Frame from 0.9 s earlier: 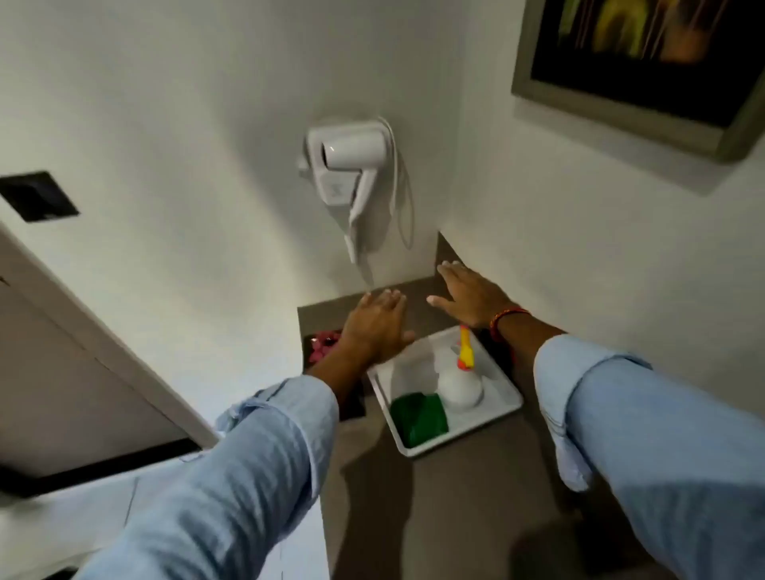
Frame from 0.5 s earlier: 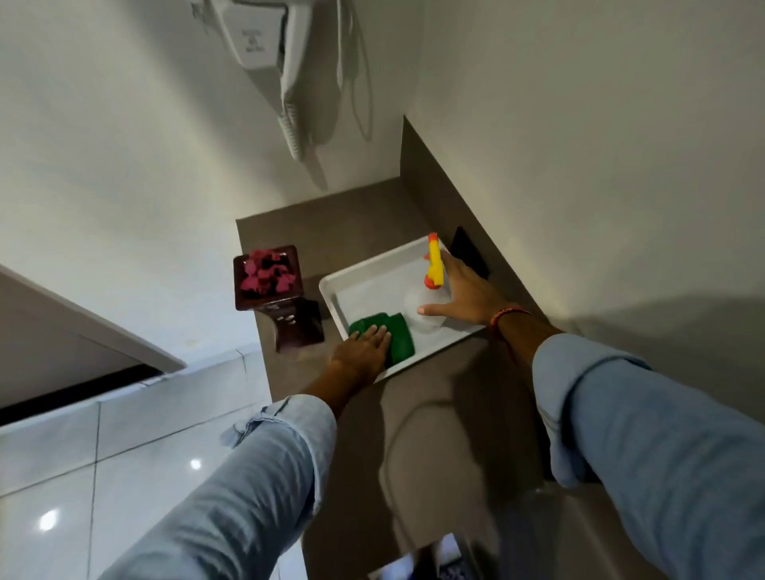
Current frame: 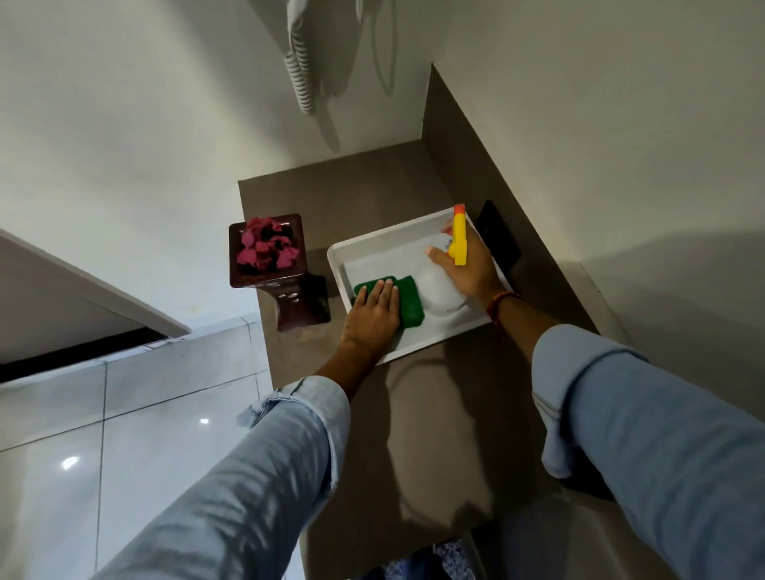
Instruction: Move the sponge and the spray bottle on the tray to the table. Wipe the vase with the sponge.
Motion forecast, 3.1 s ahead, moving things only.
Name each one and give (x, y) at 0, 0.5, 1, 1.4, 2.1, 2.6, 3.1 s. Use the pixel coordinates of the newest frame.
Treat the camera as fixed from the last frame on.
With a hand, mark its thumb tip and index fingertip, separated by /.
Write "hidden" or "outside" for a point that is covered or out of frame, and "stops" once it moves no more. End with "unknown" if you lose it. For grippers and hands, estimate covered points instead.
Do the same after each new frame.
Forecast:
green sponge: (394, 301) (380, 298) (217, 389) (223, 385) (258, 350) (248, 335) (236, 313)
white spray bottle with yellow nozzle: (447, 277) (432, 276) (312, 442) (345, 410) (433, 300) stops
left hand: (391, 312)/(392, 283) (374, 330)/(366, 285) (233, 406)/(212, 371) (234, 393)/(225, 371) (270, 353)/(260, 344) (270, 337)/(259, 325) (268, 308)/(235, 304)
right hand: (428, 250)/(456, 211) (412, 216)/(419, 213) (268, 372)/(288, 384) (318, 338)/(327, 346) (419, 261)/(437, 231) (319, 336)/(328, 290) (287, 273)/(281, 215)

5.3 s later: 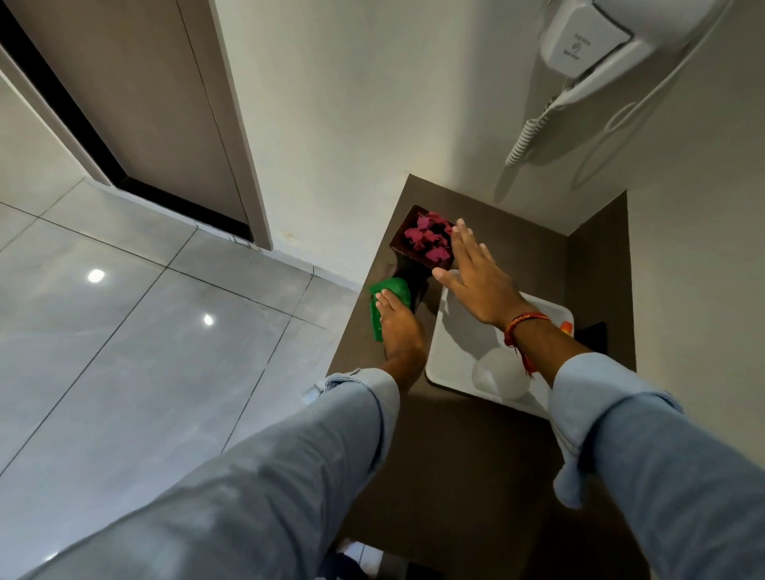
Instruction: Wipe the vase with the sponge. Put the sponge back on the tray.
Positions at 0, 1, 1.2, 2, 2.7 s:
green sponge: (387, 304) (344, 217) (426, 159) (492, 337) (476, 360)
left hand: (408, 314)/(383, 293) (348, 233)/(338, 213) (412, 198)/(416, 165) (475, 328)/(475, 314) (483, 307)/(496, 287)
right hand: (436, 269)/(455, 229) (448, 257)/(465, 227) (482, 182)/(446, 208) (492, 345)/(497, 337) (502, 311)/(527, 281)

